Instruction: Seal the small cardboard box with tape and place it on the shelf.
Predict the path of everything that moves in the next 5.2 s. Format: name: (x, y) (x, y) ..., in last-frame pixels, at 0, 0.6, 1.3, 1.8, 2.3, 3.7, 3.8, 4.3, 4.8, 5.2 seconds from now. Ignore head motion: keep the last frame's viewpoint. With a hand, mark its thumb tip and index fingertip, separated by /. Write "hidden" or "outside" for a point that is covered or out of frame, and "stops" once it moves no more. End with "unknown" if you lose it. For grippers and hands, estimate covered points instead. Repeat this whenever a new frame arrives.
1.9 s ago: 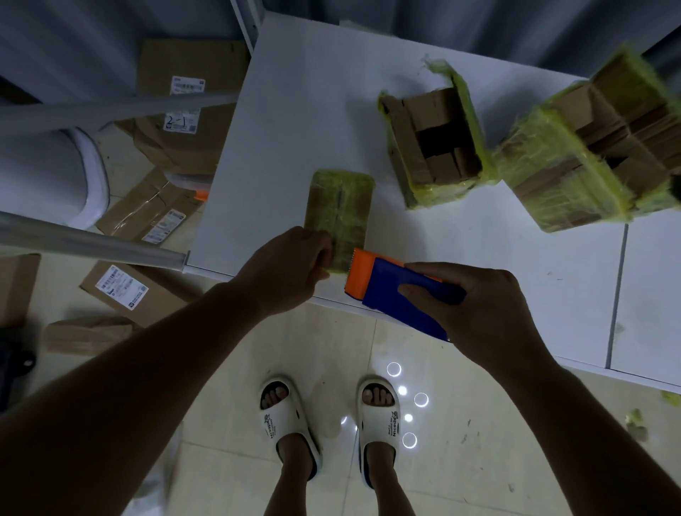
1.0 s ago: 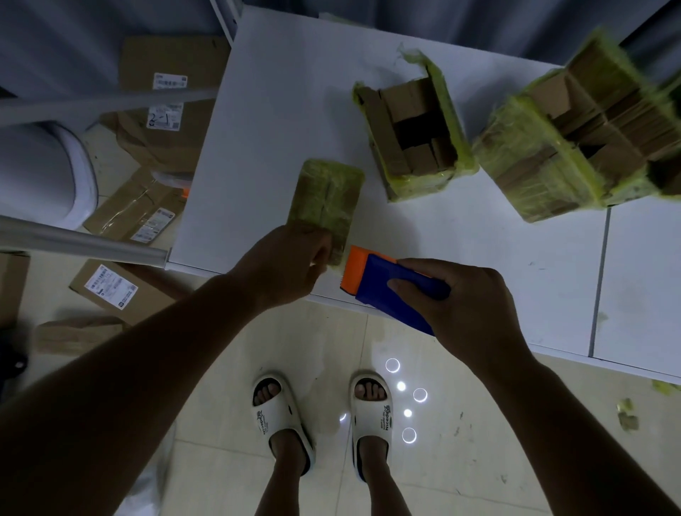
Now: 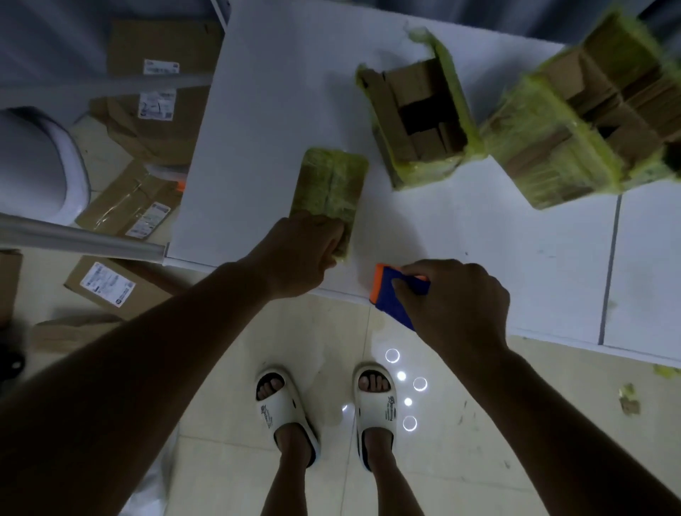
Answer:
blue and orange tape dispenser: (402, 295) (413, 277) (405, 280) (381, 284) (370, 284) (353, 295) (351, 295) (356, 264) (367, 251) (388, 248)
small yellow-taped cardboard box: (328, 200) (328, 200) (316, 210) (305, 225) (309, 192) stops
left hand: (335, 260)/(330, 250) (349, 248)/(334, 254) (303, 263)/(291, 256) (283, 236)/(283, 235) (301, 208)/(300, 197) (296, 269)/(302, 272) (293, 273)/(300, 273) (301, 240)/(298, 251) (303, 226)/(295, 239) (278, 229)/(282, 234)
right hand: (400, 273)/(403, 266) (414, 261)/(421, 248) (407, 260)/(414, 247) (381, 269)/(397, 257) (373, 273)/(387, 259) (363, 292)/(375, 258) (361, 292)/(373, 255) (370, 260)/(376, 234) (384, 247)/(390, 220) (397, 240)/(407, 219)

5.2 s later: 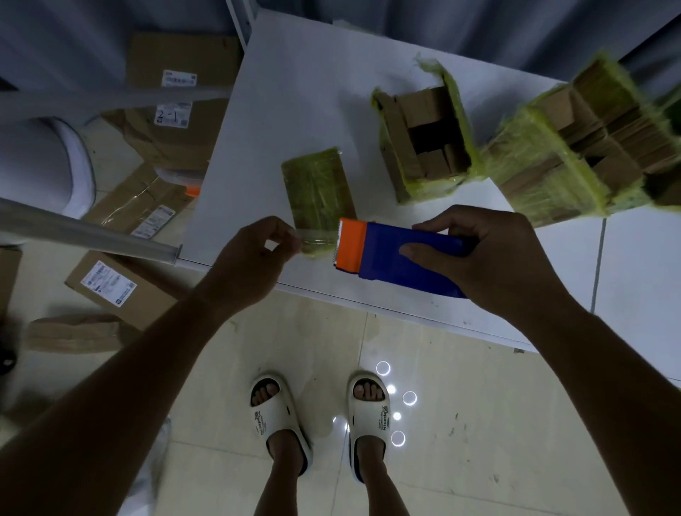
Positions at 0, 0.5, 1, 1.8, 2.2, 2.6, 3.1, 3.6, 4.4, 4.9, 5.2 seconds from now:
blue and orange tape dispenser: (400, 255) (400, 250) (445, 237) (413, 231) (415, 233) (402, 244) (397, 244) (417, 249) (392, 250) (409, 247) (396, 254)
small yellow-taped cardboard box: (319, 200) (319, 200) (319, 200) (322, 200) (323, 199) (327, 197) (323, 196) (323, 193) (322, 193) (318, 187) (315, 186)
left hand: (294, 235)/(297, 239) (299, 244)/(299, 250) (302, 246)/(295, 255) (298, 253)/(298, 232) (330, 240)/(323, 234) (309, 251)/(314, 239) (343, 246)/(342, 229) (342, 247)/(331, 236) (340, 243)/(334, 238) (341, 237)/(309, 196) (343, 234)/(298, 182)
right hand: (409, 249)/(418, 230) (399, 237)/(407, 219) (447, 227)/(453, 213) (407, 217)/(419, 207) (411, 220)/(426, 210) (395, 230)/(415, 221) (392, 229)/(411, 222) (416, 235)/(436, 228) (374, 235)/(396, 225) (404, 225)/(425, 221) (395, 233)/(416, 230)

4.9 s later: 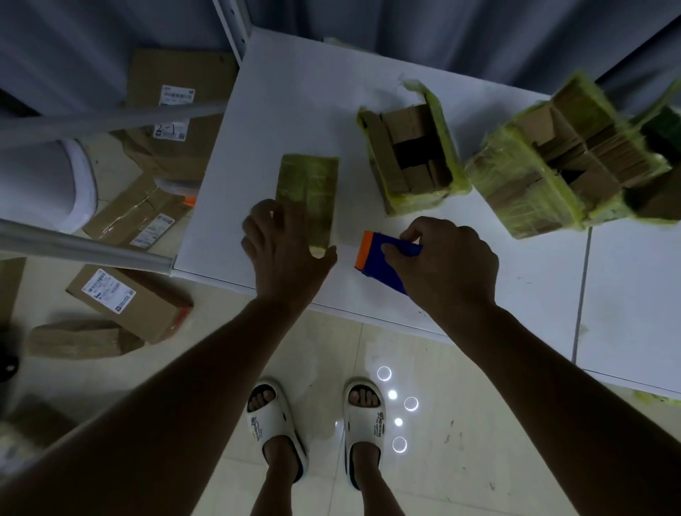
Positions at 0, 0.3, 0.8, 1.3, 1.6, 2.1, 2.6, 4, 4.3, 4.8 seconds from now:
blue and orange tape dispenser: (390, 261) (378, 268) (364, 366) hidden hidden hidden hidden hidden hidden hidden
small yellow-taped cardboard box: (306, 201) (304, 200) (302, 265) hidden hidden hidden hidden hidden hidden hidden
left hand: (329, 249)/(297, 210) (330, 246)/(287, 197) (310, 336)/(271, 263) unknown
right hand: (385, 240)/(407, 236) (376, 248)/(397, 244) (374, 350)/(392, 347) unknown

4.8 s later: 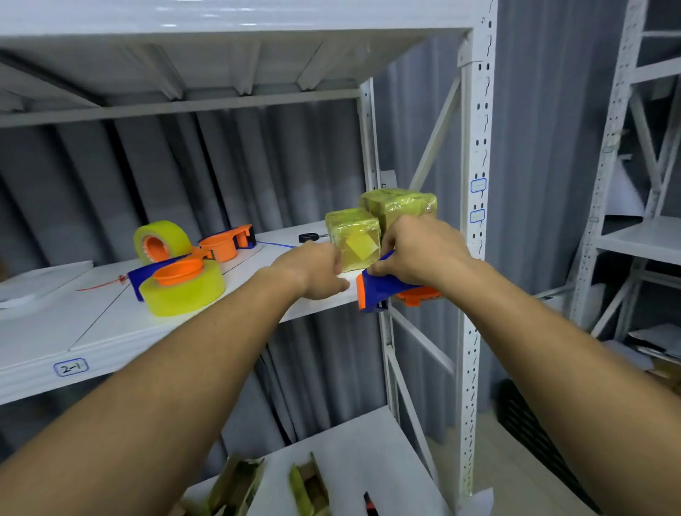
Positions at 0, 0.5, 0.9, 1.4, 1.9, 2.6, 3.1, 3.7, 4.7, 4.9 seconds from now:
blue and orange tape dispenser: (392, 287) (297, 393) (224, 509) outside outside (338, 489) (332, 489) (301, 507) outside outside
small yellow-taped cardboard box: (309, 489) (309, 489) (309, 489) (309, 489) (309, 489) (312, 493) (309, 498) outside outside outside
left hand: (348, 282)/(334, 272) (266, 405)/(257, 387) (190, 508)/(187, 492) outside outside (303, 506)/(323, 470) (307, 509)/(312, 484) outside outside outside
right hand: (369, 267)/(387, 260) (264, 371)/(296, 349) (194, 492)/(231, 461) outside (273, 515)/(287, 504) (329, 476)/(338, 470) (326, 475)/(335, 473) (294, 494)/(301, 494) outside outside

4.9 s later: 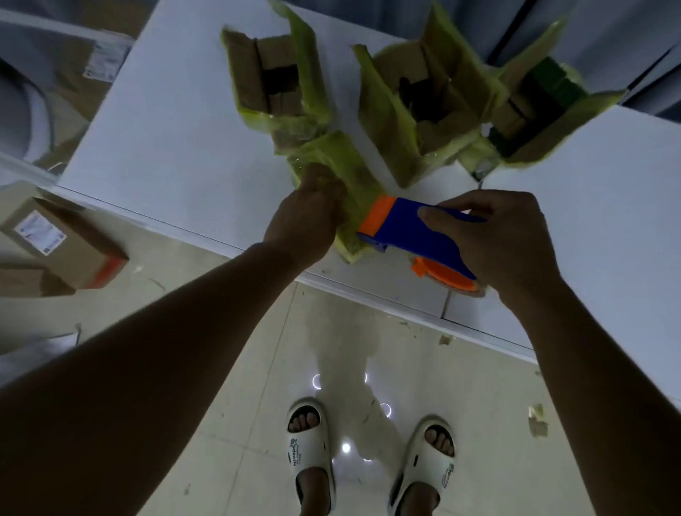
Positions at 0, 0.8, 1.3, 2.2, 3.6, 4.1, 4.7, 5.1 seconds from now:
blue and orange tape dispenser: (417, 234) (396, 237) (403, 169) (364, 194) (377, 188) (378, 175) (386, 186) (391, 200)
small yellow-taped cardboard box: (340, 194) (350, 184) (363, 217) (373, 230) stops
left hand: (337, 207)/(340, 190) (336, 224)/(345, 208) (355, 253)/(358, 219) (313, 177)/(321, 175) (311, 180)/(335, 172) (322, 171)/(335, 173) (335, 186)/(350, 185) (329, 185)/(339, 191)
right hand: (425, 207)/(440, 211) (389, 215)/(398, 207) (417, 134)/(428, 143) (371, 160)/(384, 174) (398, 156)/(401, 171) (406, 149)/(406, 159) (415, 162)/(413, 166) (412, 175)/(419, 173)

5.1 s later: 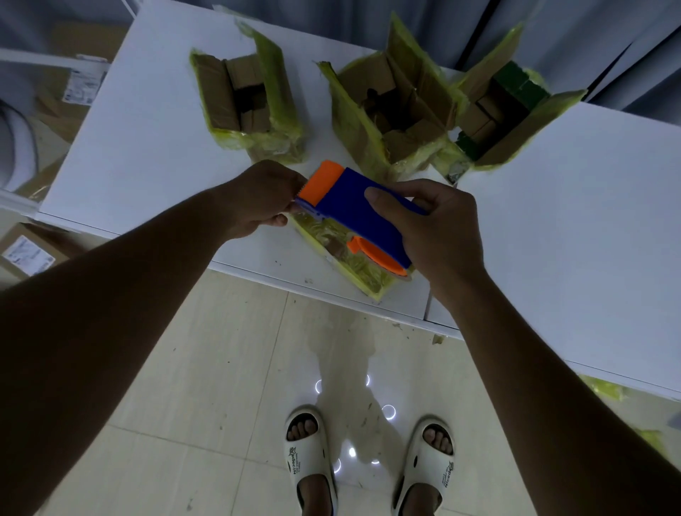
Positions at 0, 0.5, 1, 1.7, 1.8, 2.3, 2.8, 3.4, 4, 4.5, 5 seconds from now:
blue and orange tape dispenser: (356, 213) (359, 212) (363, 208) (378, 239) (386, 254) (385, 254) (381, 253) (404, 282) (412, 297) (415, 306) (429, 326)
left hand: (302, 199)/(311, 204) (301, 198)/(303, 201) (306, 180)/(313, 180) (308, 167)/(293, 172) (312, 178)/(298, 182) (321, 181)/(304, 186) (334, 205)/(325, 203) (338, 222)/(333, 214) (352, 240)/(340, 225) (368, 257)/(351, 236) (384, 269)/(357, 250)
right hand: (373, 188)/(382, 185) (376, 189)/(383, 185) (382, 189)/(389, 186) (397, 220)/(402, 221) (402, 233)/(409, 235) (398, 233)/(405, 239) (395, 231)/(403, 240) (412, 265)/(423, 270) (418, 285)/(427, 284) (427, 296)/(439, 297) (446, 317)/(453, 315)

